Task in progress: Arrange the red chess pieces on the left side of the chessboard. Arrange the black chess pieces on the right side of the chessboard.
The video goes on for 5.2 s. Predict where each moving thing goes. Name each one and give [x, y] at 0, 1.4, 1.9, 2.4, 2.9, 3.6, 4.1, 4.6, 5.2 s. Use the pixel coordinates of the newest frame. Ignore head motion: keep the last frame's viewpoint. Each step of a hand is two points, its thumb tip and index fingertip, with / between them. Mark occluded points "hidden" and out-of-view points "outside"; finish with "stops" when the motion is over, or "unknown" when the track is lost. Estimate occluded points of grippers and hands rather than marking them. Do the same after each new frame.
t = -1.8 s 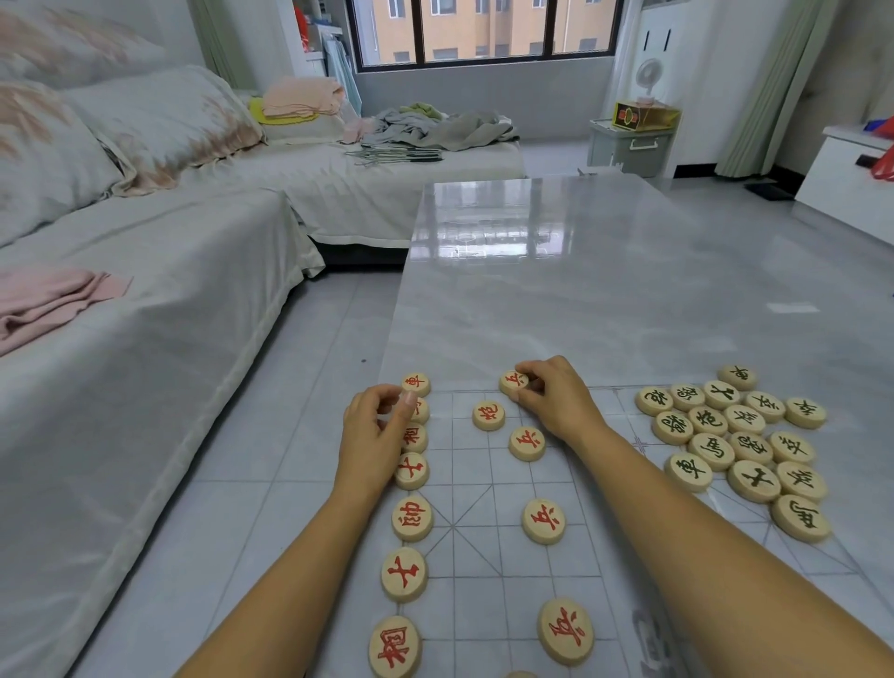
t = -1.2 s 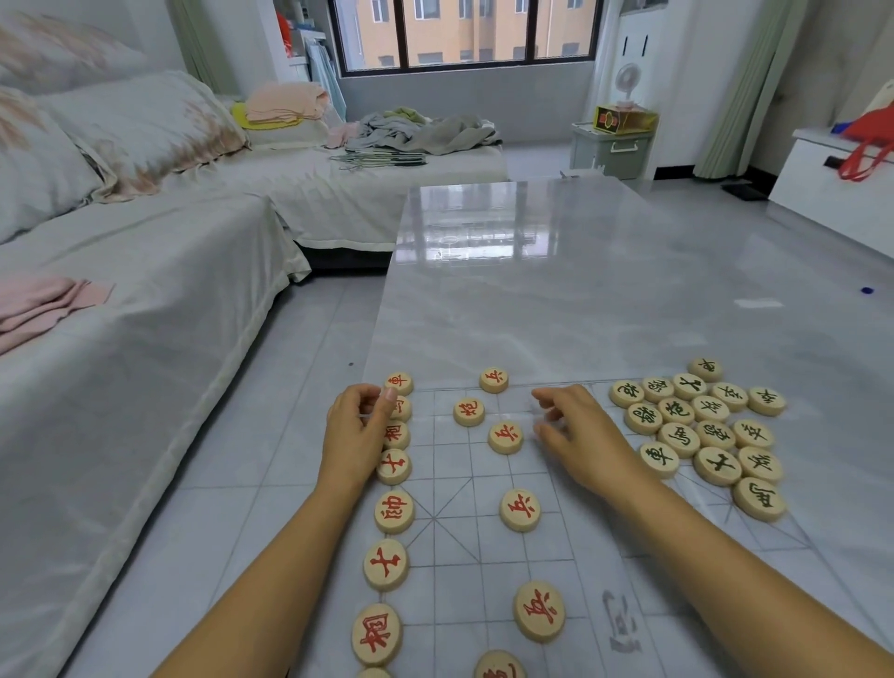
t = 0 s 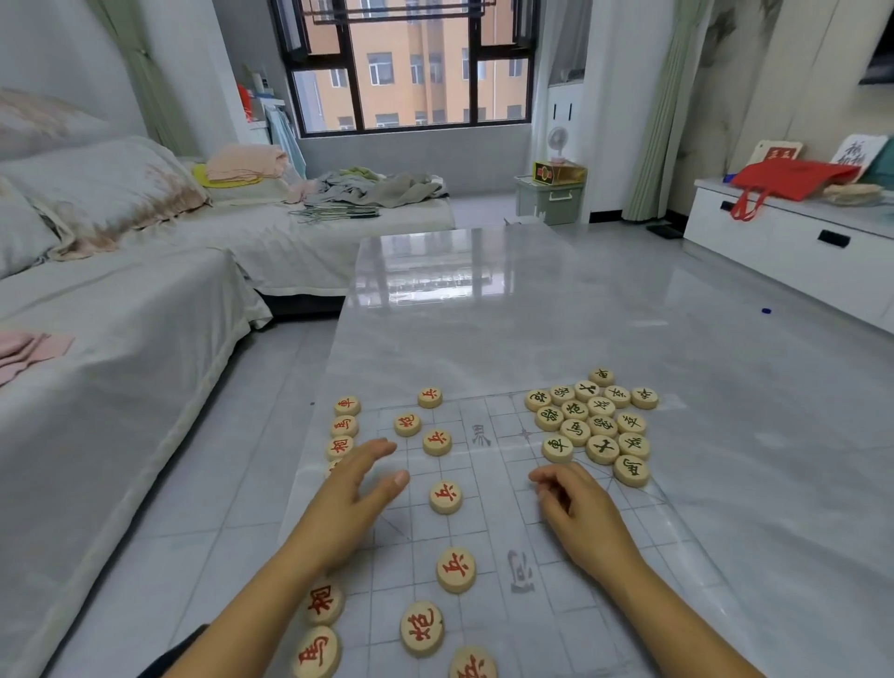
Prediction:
black horse chess piece: [631, 470] [631, 470] [631, 470] [631, 470] [631, 470] [576, 514] [549, 507] [560, 518] [553, 498]
black soldier chess piece: [633, 445] [633, 445] [633, 445] [639, 458] [659, 471] [641, 511] [629, 517] [615, 533] [615, 525]
left hand: [405, 468]/[401, 433] [444, 413]/[437, 398] [458, 425]/[450, 392] [496, 492]/[495, 440] [570, 513]/[574, 468] [571, 538]/[594, 499] [555, 513]/[557, 467] [543, 512]/[552, 464] [561, 502]/[556, 460]
right hand: [543, 486]/[527, 477] [543, 486]/[530, 481] [552, 475]/[540, 466] [636, 520]/[627, 493] [666, 484]/[658, 464] [648, 486]/[664, 525] [621, 510]/[626, 469] [604, 536]/[595, 482] [607, 526]/[602, 485]

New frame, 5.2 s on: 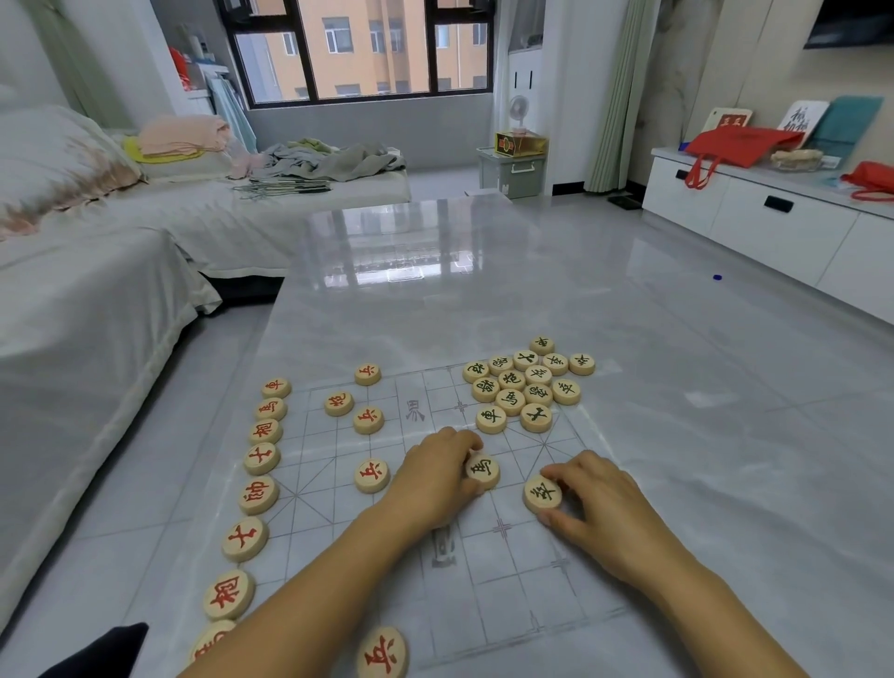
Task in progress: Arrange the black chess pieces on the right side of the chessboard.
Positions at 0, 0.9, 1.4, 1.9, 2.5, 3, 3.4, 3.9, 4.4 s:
black horse chess piece: [482, 470] [535, 441] [535, 441] [535, 441] [517, 431] [501, 418] [489, 408] [474, 395] [474, 395]
black soldier chess piece: [542, 492] [575, 444] [579, 446] [566, 459] [494, 420] stops
black chariot chess piece: [490, 418] [503, 436] [503, 438] [502, 471] hidden hidden hidden [460, 423] [460, 423]
black general chess piece: [485, 389] [485, 389] [485, 389] [485, 389] [485, 389] [485, 389] [458, 375] [457, 368] [551, 455]
black advisor chess piece: [535, 415] [535, 415] [535, 415] [535, 415] [535, 415] [519, 403] [507, 398] stops
left hand: [489, 473]/[486, 431] [493, 443]/[507, 412] [493, 460]/[503, 423] [498, 485]/[502, 445] [516, 450]/[525, 400] [515, 432]/[529, 402] [511, 406]/[505, 378] [465, 375]/[455, 354] [550, 464]/[547, 422]
right hand: [530, 494]/[528, 453] [526, 479]/[514, 455] [581, 446]/[565, 411] [569, 464]/[557, 439] [590, 442]/[582, 413] [583, 447]/[577, 421] [585, 445]/[580, 415] [582, 444]/[575, 415] [573, 447]/[573, 410]

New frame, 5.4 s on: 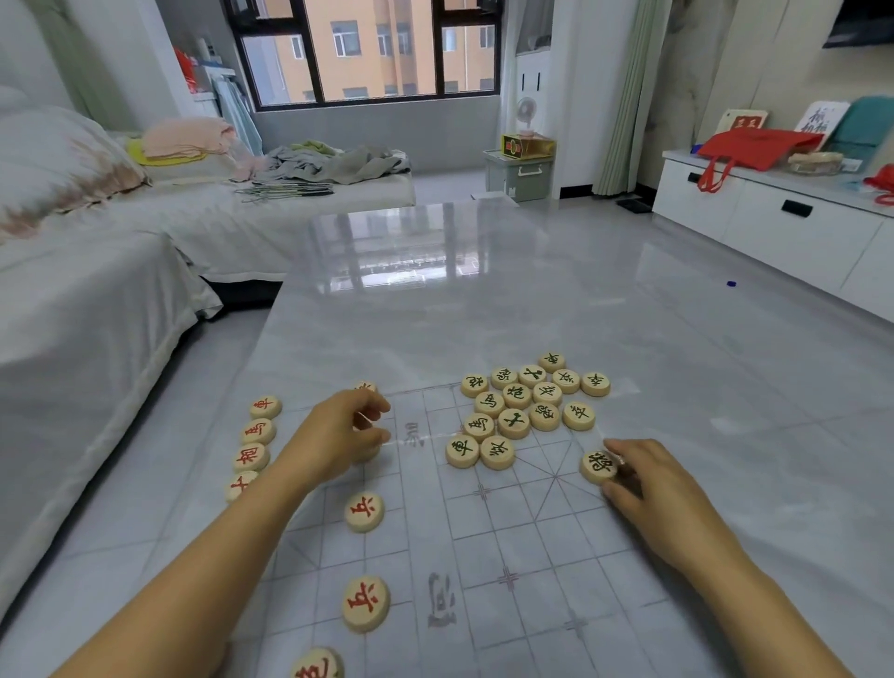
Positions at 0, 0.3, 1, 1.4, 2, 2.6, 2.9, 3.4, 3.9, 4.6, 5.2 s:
black chariot chess piece: [462, 450] [462, 450] [462, 450] [463, 450] [456, 441] [500, 490] [471, 447] [477, 442] [483, 436] stops
black advisor chess piece: [513, 422] [513, 422] [513, 422] [513, 422] [513, 422] [513, 422] [513, 422] [518, 421] [579, 521] [619, 502] [616, 501]
left hand: [386, 426]/[389, 402] [388, 424]/[392, 398] [364, 424]/[370, 400] [472, 463]/[472, 417] [474, 447]/[473, 412] [515, 505]/[504, 463] [451, 431]/[464, 401] [527, 420]/[516, 402] [603, 548]/[586, 478] [594, 508]/[599, 485] [517, 365]/[525, 349]
right hand: [600, 473]/[601, 426] [593, 468]/[594, 427] [590, 472]/[598, 433] [583, 472]/[593, 440] [581, 468]/[594, 435] [609, 453]/[616, 419] [619, 454]/[622, 418] [617, 454]/[620, 421] [637, 463]/[628, 456] [617, 514]/[611, 459] [600, 509]/[618, 486]

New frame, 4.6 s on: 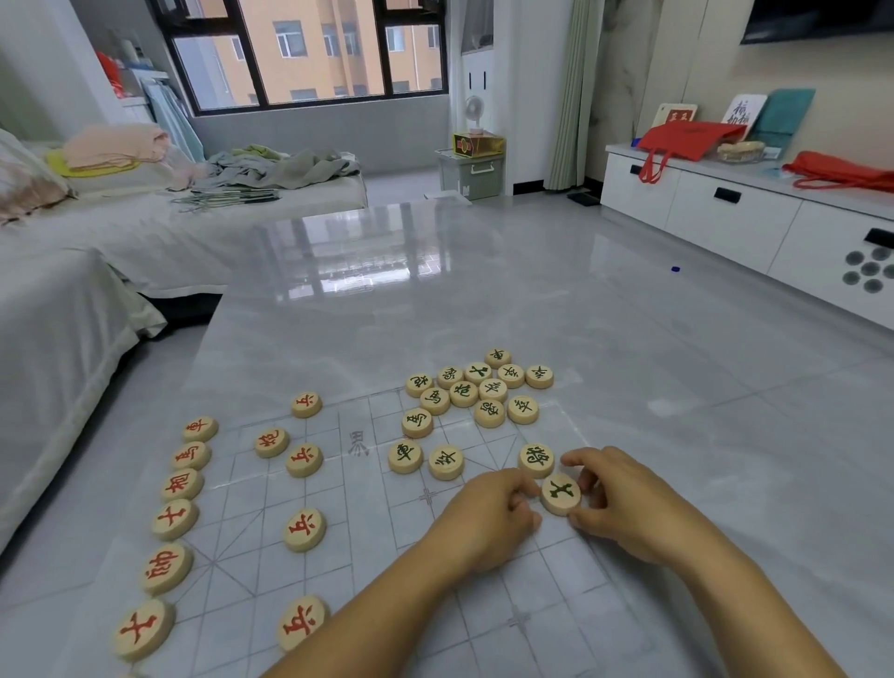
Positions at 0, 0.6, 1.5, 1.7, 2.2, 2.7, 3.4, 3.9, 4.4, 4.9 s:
black soldier chess piece: [446, 461] [446, 461] [446, 461] [446, 461] [446, 461] [446, 461] [442, 435] hidden hidden hidden
black advisor chess piece: [478, 372] [478, 372] [498, 440] [507, 432] [521, 427] stops
black soldier chess piece: [522, 408] [522, 408] [522, 408] [522, 408] [522, 408] [526, 403] [486, 390] stops
left hand: [536, 501]/[541, 477] [461, 364]/[469, 348] [486, 444]/[509, 414] [515, 439]/[509, 415] [522, 433]/[519, 410] [519, 400]/[537, 392] [460, 450]/[456, 402] [487, 434]/[508, 410] [492, 426]/[520, 406] [490, 427]/[518, 409]
right hand: [558, 505]/[551, 451] [542, 502]/[558, 477] [539, 502]/[554, 473] [539, 501]/[554, 474] [539, 497]/[555, 471] [539, 497]/[554, 469] [535, 502]/[555, 474] [543, 490]/[556, 469] stops

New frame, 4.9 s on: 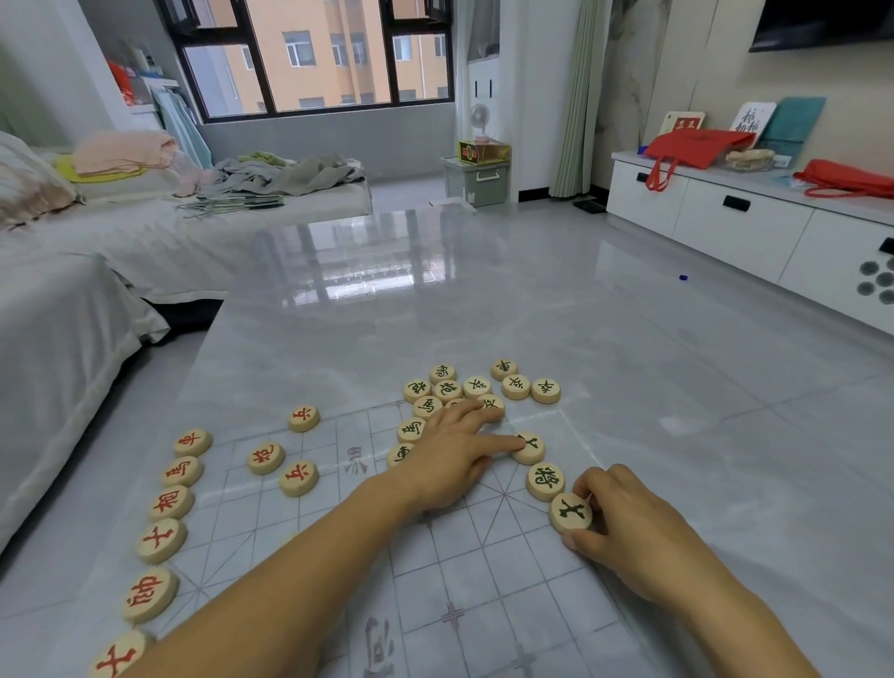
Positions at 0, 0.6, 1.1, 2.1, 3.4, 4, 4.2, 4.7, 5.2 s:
black horse chess piece: [412, 431] [412, 431] [412, 431] [412, 431] [412, 431] [412, 431] [412, 431] [412, 431] [389, 405]
black chariot chess piece: [401, 456] [401, 456] [401, 456] [401, 456] [401, 456] [401, 456] [401, 456] [386, 428] [391, 440]
left hand: [493, 445]/[523, 426] [394, 420]/[399, 406] [395, 430]/[400, 406] [403, 392]/[412, 382] [468, 442]/[469, 400] [351, 367]/[356, 357] [355, 390]/[355, 380] [393, 442]/[386, 417] [409, 412]/[392, 386]
right hand: [553, 518]/[567, 492] [547, 500]/[563, 466] [558, 488]/[566, 459] [556, 486]/[562, 454] [551, 481]/[555, 449] [561, 478]/[559, 449] stops

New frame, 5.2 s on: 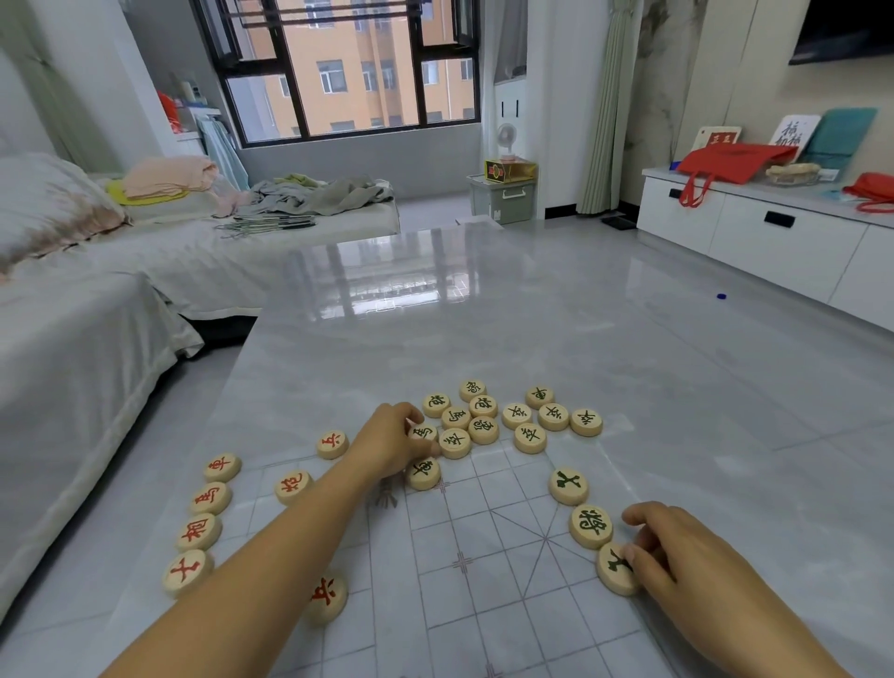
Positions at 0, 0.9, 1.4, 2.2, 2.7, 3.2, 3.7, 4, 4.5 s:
black horse chess piece: [422, 435] [488, 490] [517, 550] [526, 562] stops
black elephant chess piece: [483, 429] [483, 429] [483, 429] [483, 429] [488, 454] [608, 556] [615, 643] [643, 640] [652, 636]
left hand: [441, 441]/[423, 413] [493, 500]/[499, 463] [520, 553]/[530, 501] [456, 423]/[457, 403] [494, 452]/[487, 425] [602, 556]/[595, 527] outside/[629, 587] [637, 604]/[638, 644] [634, 660]/[622, 630]
right hand: [616, 528]/[608, 498] [633, 517]/[620, 489] [628, 521]/[622, 491] [619, 521]/[611, 494] [617, 520]/[607, 492] [608, 580]/[600, 546] [646, 647]/[647, 621] [645, 667]/[632, 616] [636, 657]/[640, 599]

